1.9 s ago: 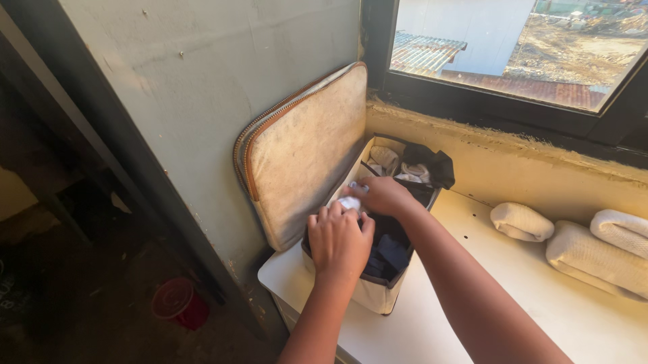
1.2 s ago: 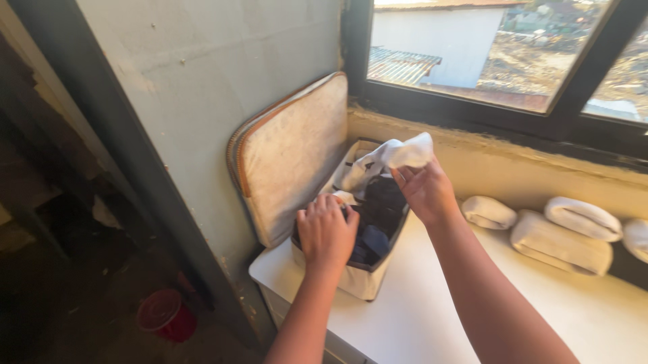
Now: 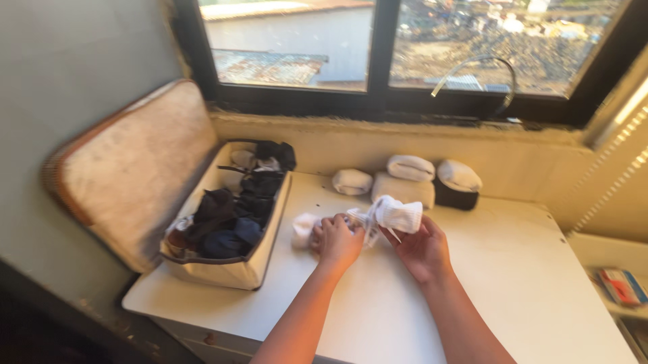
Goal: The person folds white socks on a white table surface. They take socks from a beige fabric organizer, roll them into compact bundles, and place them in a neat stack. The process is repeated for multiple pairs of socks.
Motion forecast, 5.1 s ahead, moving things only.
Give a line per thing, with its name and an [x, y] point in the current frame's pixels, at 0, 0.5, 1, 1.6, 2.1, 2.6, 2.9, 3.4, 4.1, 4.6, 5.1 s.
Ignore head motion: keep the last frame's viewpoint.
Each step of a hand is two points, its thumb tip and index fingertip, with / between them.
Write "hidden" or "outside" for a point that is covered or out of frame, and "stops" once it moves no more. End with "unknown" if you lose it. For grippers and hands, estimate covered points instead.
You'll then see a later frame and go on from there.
white sock with black lettering: [385, 214] [407, 215] [402, 218] [408, 225] [385, 223] [381, 225] [387, 231] [402, 228] [395, 221] [393, 224] [396, 229]
crumpled off-white sock: [307, 230] [319, 197] stops
left hand: [360, 228]/[344, 216] [360, 211]/[358, 195] [398, 226]/[391, 224] [397, 230]/[397, 229] [376, 218]/[387, 218] [374, 221]/[364, 215] [377, 226]/[371, 214] [390, 229]/[405, 228] [395, 223]/[394, 222] [390, 226]/[386, 214] [384, 229]/[384, 217]
right hand: [420, 214]/[402, 207] [419, 226]/[423, 217] [411, 232]/[412, 223] [436, 220]/[420, 216] [395, 236]/[398, 222] [390, 237]/[381, 226] [398, 231]/[384, 229] [427, 218]/[414, 218] [403, 230]/[399, 221] [403, 223]/[394, 215] [401, 243]/[391, 230]

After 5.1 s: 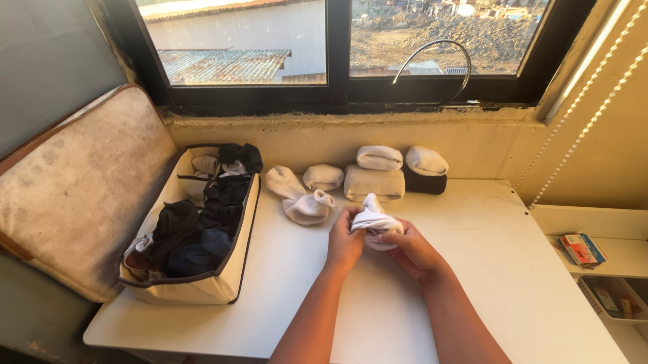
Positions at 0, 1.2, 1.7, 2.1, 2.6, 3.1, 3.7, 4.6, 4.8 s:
white sock with black lettering: [377, 222] [378, 228] [373, 227] [382, 235] [391, 218] [387, 219] [375, 220] [348, 236] [365, 241]
left hand: [365, 224]/[364, 212] [358, 209]/[375, 219] [362, 206]/[361, 213] [365, 217]/[368, 214] [373, 216]/[376, 221] [369, 213]/[364, 216] [364, 211]/[363, 217] [296, 200]/[301, 197] [315, 202]/[320, 199]
right hand: [383, 237]/[372, 224] [381, 234]/[375, 208] [377, 236]/[365, 226] [390, 236]/[371, 225] [386, 226]/[383, 216] [393, 222]/[381, 218] [374, 219]/[370, 223] [450, 206]/[459, 211] [400, 218]/[403, 219]

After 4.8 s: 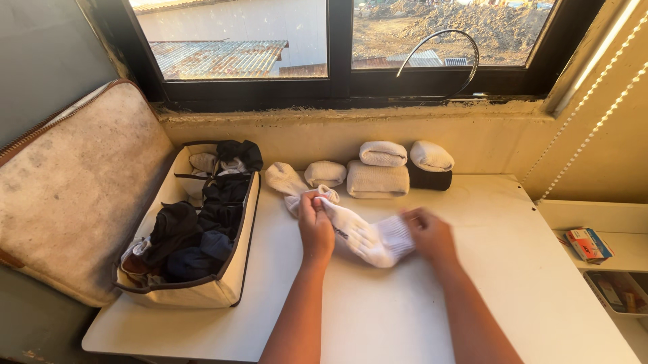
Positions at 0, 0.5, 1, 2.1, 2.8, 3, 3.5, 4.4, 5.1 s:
white sock with black lettering: [369, 239] [398, 241] [406, 239] [407, 237] [399, 245] [371, 284] [376, 286] [396, 283] [401, 286]
left hand: [317, 199]/[322, 197] [376, 231]/[374, 214] [411, 260]/[406, 230] [371, 248]/[371, 242] [378, 236]/[356, 223] [371, 244]/[364, 230] [378, 233]/[371, 220] [386, 232]/[386, 226] [393, 245]/[388, 231]
right hand: [404, 214]/[407, 215] [420, 204]/[423, 204] [430, 219]/[432, 197] [394, 251]/[386, 238] [391, 255]/[389, 235] [388, 255]/[387, 258] [392, 235]/[393, 229] [402, 227]/[403, 221] [402, 227]/[403, 223]

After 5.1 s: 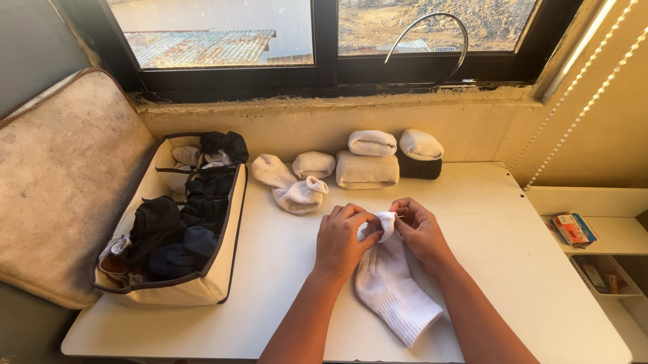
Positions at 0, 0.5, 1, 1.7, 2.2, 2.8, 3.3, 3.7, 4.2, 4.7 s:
white sock with black lettering: [389, 277] [388, 281] [380, 282] [380, 287] [384, 286] [386, 285] [410, 276] [381, 254] [401, 224] [428, 210]
left hand: [380, 236]/[375, 222] [385, 238]/[375, 229] [363, 216]/[358, 207] [376, 212]/[361, 205] [371, 216]/[368, 201] [383, 221]/[372, 205] [408, 269]/[403, 230] [384, 256]/[364, 216] [318, 213]/[313, 183] [318, 209]/[304, 210]
right hand: [390, 218]/[390, 213] [387, 218]/[386, 214] [378, 222]/[382, 219] [378, 224]/[381, 221] [377, 224]/[373, 210] [388, 218]/[387, 214] [409, 209]/[417, 207] [387, 263]/[381, 252] [416, 242]/[402, 219] [322, 210]/[322, 213]

